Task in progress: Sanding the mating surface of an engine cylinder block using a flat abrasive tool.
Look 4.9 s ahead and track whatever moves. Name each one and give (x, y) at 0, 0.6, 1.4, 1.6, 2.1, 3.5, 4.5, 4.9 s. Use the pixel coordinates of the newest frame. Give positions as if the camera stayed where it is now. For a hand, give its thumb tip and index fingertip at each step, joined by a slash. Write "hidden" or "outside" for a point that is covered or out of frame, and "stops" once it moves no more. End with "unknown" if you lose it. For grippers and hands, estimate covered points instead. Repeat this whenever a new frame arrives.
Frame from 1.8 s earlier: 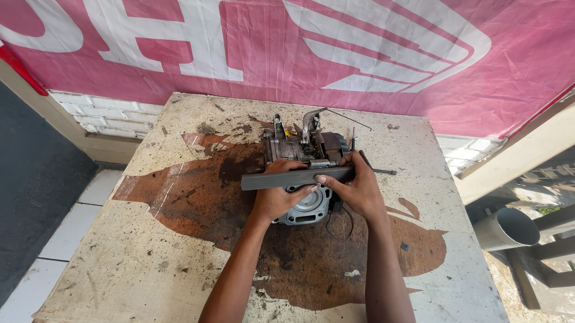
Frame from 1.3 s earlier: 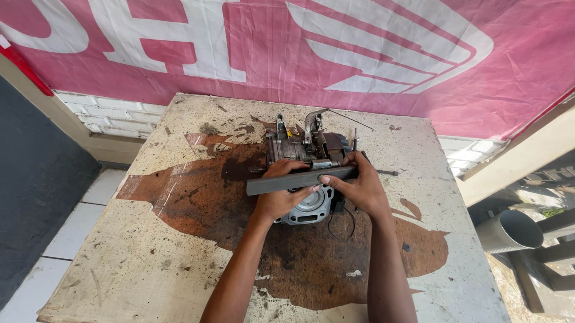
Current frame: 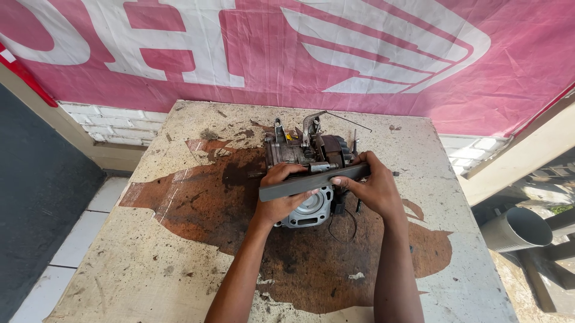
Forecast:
long flat gray abrasive stone: (314, 181) (303, 181) (299, 181) (315, 180) (309, 180) (311, 181) (304, 181) (302, 181)
right hand: (333, 181)/(353, 166) (322, 182)/(344, 167) (320, 184)/(338, 169) (334, 181)/(352, 168) (329, 181)/(347, 169) (331, 181)/(350, 170) (323, 182)/(342, 169) (322, 183)/(343, 169)

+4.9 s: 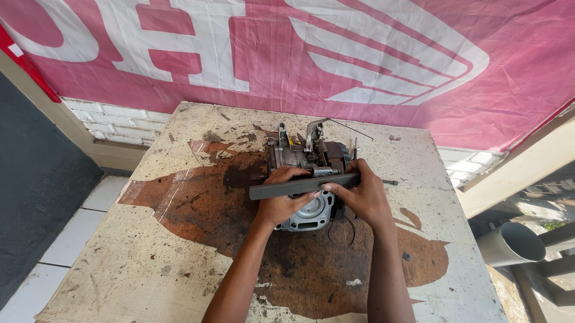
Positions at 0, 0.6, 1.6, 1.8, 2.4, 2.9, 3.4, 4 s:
right hand: (324, 188)/(345, 175) (334, 187)/(353, 174) (332, 186)/(351, 174) (328, 186)/(347, 174) (335, 185)/(354, 173) (328, 188)/(348, 174) (327, 189)/(347, 174) (333, 187)/(352, 173)

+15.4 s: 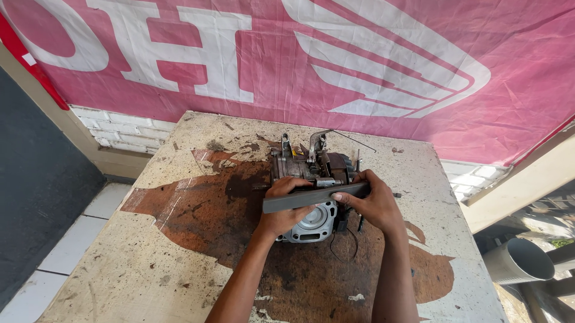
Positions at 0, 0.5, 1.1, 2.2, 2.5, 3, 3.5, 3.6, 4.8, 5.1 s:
long flat gray abrasive stone: (316, 196) (329, 204) (309, 197) (317, 188) (314, 192) (313, 191) (308, 189) (319, 192) (315, 193) (309, 197)
right hand: (335, 197)/(353, 186) (348, 204)/(369, 185) (331, 196)/(348, 181) (340, 189)/(354, 180) (337, 193)/(352, 182) (336, 192)/(350, 184) (331, 190)/(346, 184) (338, 192)/(354, 184) (336, 190)/(353, 182) (330, 193)/(346, 183)

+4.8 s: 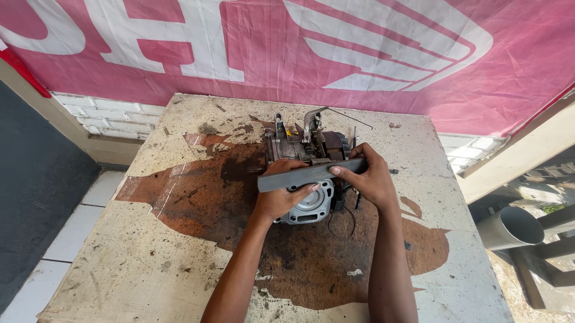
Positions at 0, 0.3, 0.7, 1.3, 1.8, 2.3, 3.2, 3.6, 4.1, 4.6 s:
right hand: (333, 170)/(350, 160) (327, 172)/(344, 162) (327, 172)/(345, 164) (332, 169)/(350, 162) (321, 173)/(340, 165) (328, 171)/(345, 164) (337, 170)/(355, 163) (335, 168)/(352, 163) (330, 167)/(345, 163) (335, 164)/(353, 160)

